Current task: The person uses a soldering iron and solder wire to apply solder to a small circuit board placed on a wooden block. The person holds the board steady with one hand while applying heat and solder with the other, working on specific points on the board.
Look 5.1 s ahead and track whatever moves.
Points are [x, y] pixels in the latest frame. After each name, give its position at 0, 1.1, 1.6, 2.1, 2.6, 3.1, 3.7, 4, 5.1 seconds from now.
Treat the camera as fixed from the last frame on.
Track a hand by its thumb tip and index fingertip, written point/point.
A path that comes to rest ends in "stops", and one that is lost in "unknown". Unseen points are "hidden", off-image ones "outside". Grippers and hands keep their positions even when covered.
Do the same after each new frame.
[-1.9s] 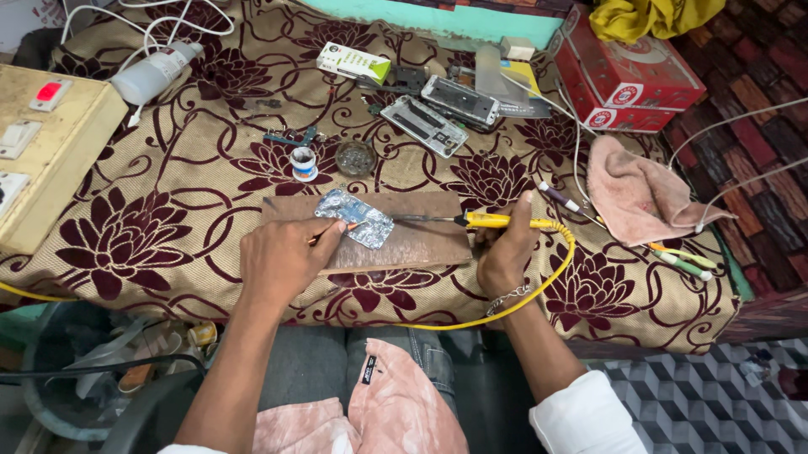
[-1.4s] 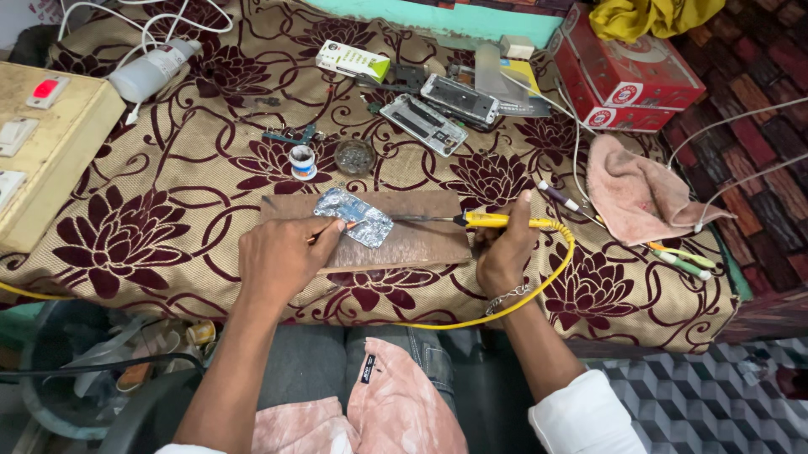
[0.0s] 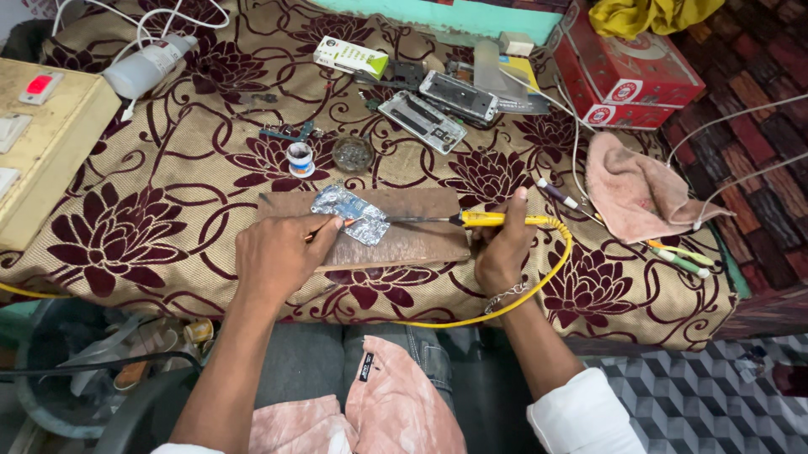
yellow soldering iron: [470, 219] [473, 219] [473, 219] [472, 217] [472, 219] [466, 218] [468, 212] [468, 206] [447, 210]
left hand: [339, 226]/[330, 218] [342, 226]/[333, 219] [341, 226]/[331, 219] [341, 224]/[333, 218] [341, 224]/[331, 218] [342, 223]/[331, 219] [340, 231]/[331, 227] [329, 213]/[322, 209] [326, 234]/[328, 213]
right hand: [527, 191]/[500, 218] [531, 191]/[502, 220] [529, 191]/[499, 222] [524, 186]/[500, 217] [527, 188]/[499, 219] [517, 189]/[494, 218] [526, 190]/[494, 214] [525, 193]/[491, 209] [481, 205]/[466, 219]

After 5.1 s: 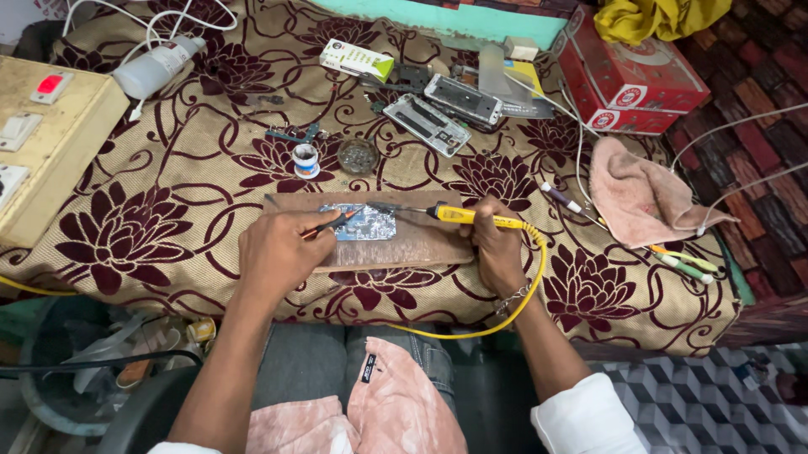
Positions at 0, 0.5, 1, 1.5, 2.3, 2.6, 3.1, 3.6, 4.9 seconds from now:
right hand: [484, 208]/[469, 222] [490, 205]/[471, 220] [492, 204]/[474, 224] [490, 206]/[469, 222] [484, 208]/[466, 221] [482, 209]/[464, 222] [485, 207]/[466, 223] [490, 208]/[474, 224] [501, 205]/[476, 229]

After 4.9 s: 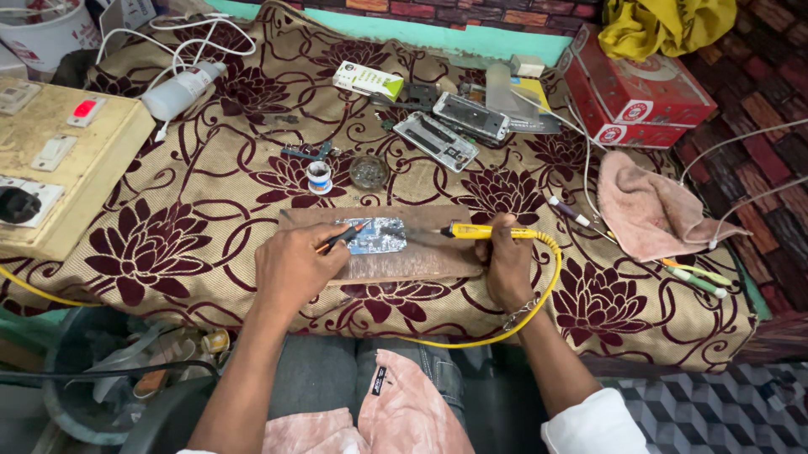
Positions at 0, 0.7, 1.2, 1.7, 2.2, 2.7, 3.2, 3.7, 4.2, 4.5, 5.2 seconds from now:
small blue circuit board: [369, 236] [372, 237] [373, 236] [376, 237] [378, 236] [378, 237] [377, 237] [378, 237] [378, 241] [380, 243] [388, 246]
right hand: [510, 219]/[486, 242] [508, 220]/[484, 239] [502, 221]/[478, 237] [499, 220]/[476, 228] [489, 220]/[472, 232] [480, 224]/[465, 229] stops

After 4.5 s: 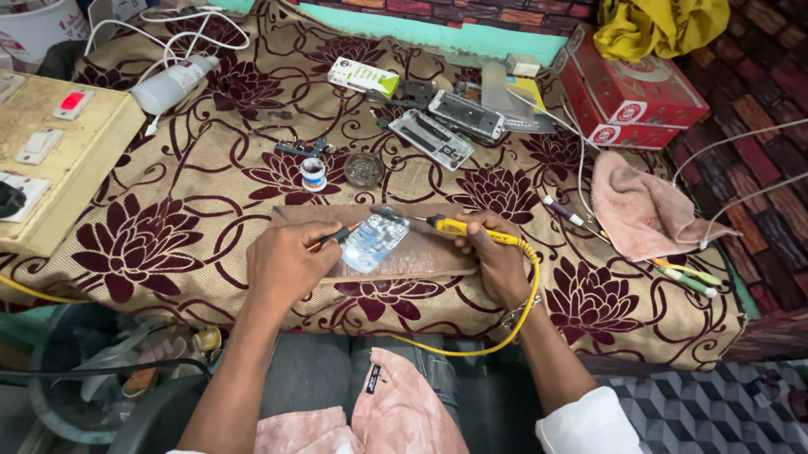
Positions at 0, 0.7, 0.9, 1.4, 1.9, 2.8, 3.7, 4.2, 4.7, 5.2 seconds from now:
small blue circuit board: [374, 241] [382, 244] [381, 243] [381, 243] [381, 243] [386, 242] [397, 234] [397, 235] [399, 233] [402, 231]
right hand: [470, 222]/[457, 223] [476, 222]/[458, 223] [475, 223]/[457, 222] [493, 214]/[468, 224] [490, 211]/[469, 227] [490, 212]/[470, 224] [484, 213]/[465, 225] [477, 217]/[466, 233] [490, 212]/[471, 231] [491, 225]/[466, 228]

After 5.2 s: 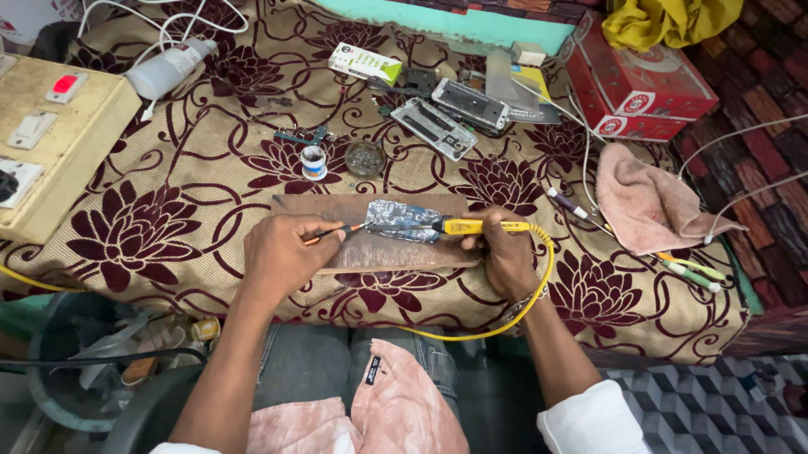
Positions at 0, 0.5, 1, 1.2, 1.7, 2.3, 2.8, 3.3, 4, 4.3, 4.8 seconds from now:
yellow soldering iron: [452, 226] [450, 228] [451, 230] [451, 231] [454, 231] [452, 229] [452, 230] [452, 230] [447, 230] [446, 231] [469, 223]
right hand: [494, 217]/[468, 220] [478, 213]/[466, 225] [471, 216]/[471, 230] [471, 217]/[471, 229] [475, 215]/[469, 228] [474, 213]/[470, 228] [472, 216]/[472, 227] [470, 218]/[470, 229] [463, 219]/[468, 231] [462, 223]/[468, 235] [491, 207]/[490, 222]

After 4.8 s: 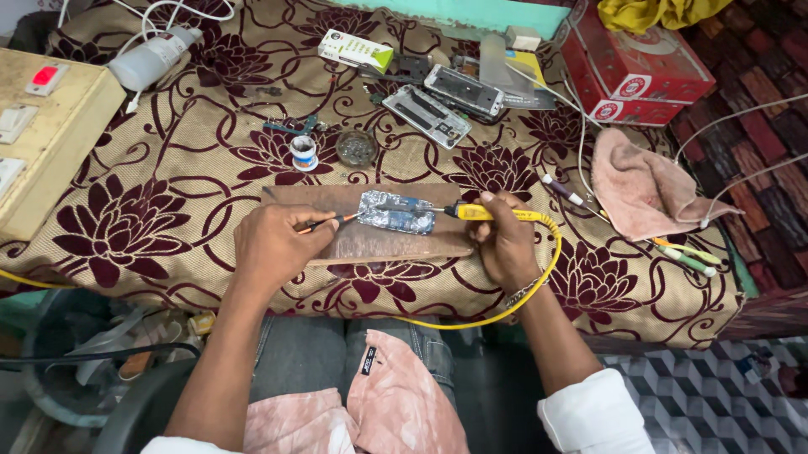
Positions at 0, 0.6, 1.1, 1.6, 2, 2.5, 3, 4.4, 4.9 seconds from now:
yellow soldering iron: [465, 212] [445, 219] [445, 219] [474, 210] [468, 213] [463, 213] stops
right hand: [486, 196]/[485, 211] [469, 203]/[461, 216] [467, 206]/[465, 221] [516, 184]/[499, 213] [509, 183]/[486, 209] [499, 187]/[486, 208] [509, 191]/[482, 203] stops

